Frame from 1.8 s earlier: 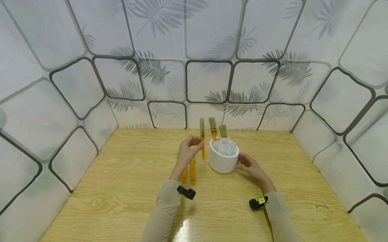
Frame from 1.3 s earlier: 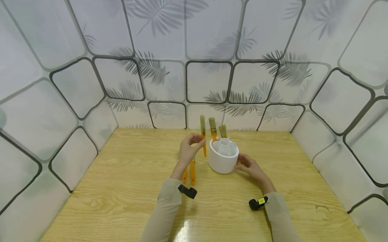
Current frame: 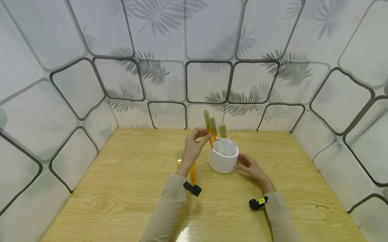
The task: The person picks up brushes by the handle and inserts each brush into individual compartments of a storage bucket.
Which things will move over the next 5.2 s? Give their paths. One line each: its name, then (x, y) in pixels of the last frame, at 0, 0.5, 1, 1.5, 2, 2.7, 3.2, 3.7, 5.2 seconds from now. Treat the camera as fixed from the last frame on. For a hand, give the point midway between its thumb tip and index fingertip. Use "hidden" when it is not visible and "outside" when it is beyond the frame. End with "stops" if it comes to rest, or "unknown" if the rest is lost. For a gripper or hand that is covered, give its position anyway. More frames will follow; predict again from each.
orange-handled paintbrush: (209, 130) (213, 130) (215, 132) (216, 133) (216, 134) (217, 136) (217, 137) (219, 143) (217, 144)
left hand: (209, 134) (212, 133) (214, 134) (215, 135) (215, 136) (216, 138) (216, 139) (216, 138) (207, 142)

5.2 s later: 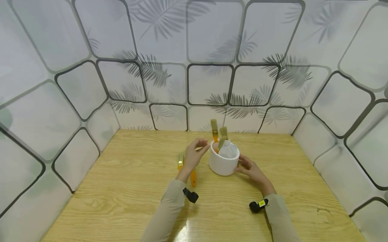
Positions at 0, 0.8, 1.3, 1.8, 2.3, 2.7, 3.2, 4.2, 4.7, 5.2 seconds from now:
left hand: (208, 144) (203, 147) (197, 148) (194, 151) (191, 152) (190, 153) (188, 154) (185, 156) (185, 158) (184, 160)

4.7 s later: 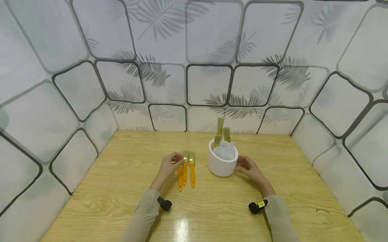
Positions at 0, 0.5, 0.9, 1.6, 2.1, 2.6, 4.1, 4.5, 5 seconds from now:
left hand: (184, 159) (183, 161) (182, 163) (182, 167) (181, 168) (181, 170) (180, 172) stops

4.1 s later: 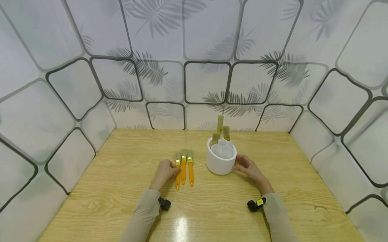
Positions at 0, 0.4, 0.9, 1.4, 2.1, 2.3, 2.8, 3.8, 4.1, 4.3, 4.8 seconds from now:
orange-handled paintbrush: (178, 171) (177, 170) (177, 170) (176, 170) (177, 168) (177, 167) (177, 167) (179, 165) (180, 164) stops
left hand: (179, 171) (178, 171) (178, 172) (178, 170) (178, 166) (178, 166) (178, 165) (179, 165) (180, 164) stops

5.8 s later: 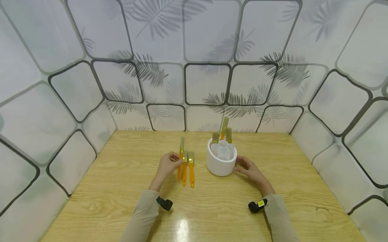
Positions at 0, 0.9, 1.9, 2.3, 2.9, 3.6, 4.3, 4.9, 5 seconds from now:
orange-handled paintbrush: (181, 159) (182, 156) (185, 154) (186, 153) (190, 151) (196, 145) (201, 139) (204, 138) (204, 136)
left hand: (181, 160) (182, 157) (185, 155) (186, 154) (190, 152) (196, 148) (201, 143) (204, 141) (204, 140)

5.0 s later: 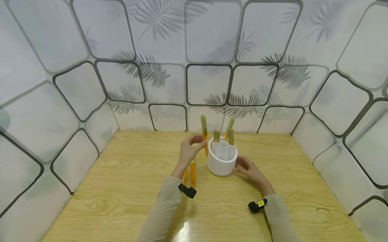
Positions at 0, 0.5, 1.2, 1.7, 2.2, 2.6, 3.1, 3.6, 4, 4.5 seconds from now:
orange-handled paintbrush: (205, 136) (208, 134) (210, 132) (212, 132) (212, 133) (212, 135) (212, 136) (211, 137) (213, 143) (213, 143)
left hand: (205, 140) (208, 137) (210, 135) (211, 135) (212, 137) (212, 138) (211, 139) (211, 140) (209, 141) (207, 142)

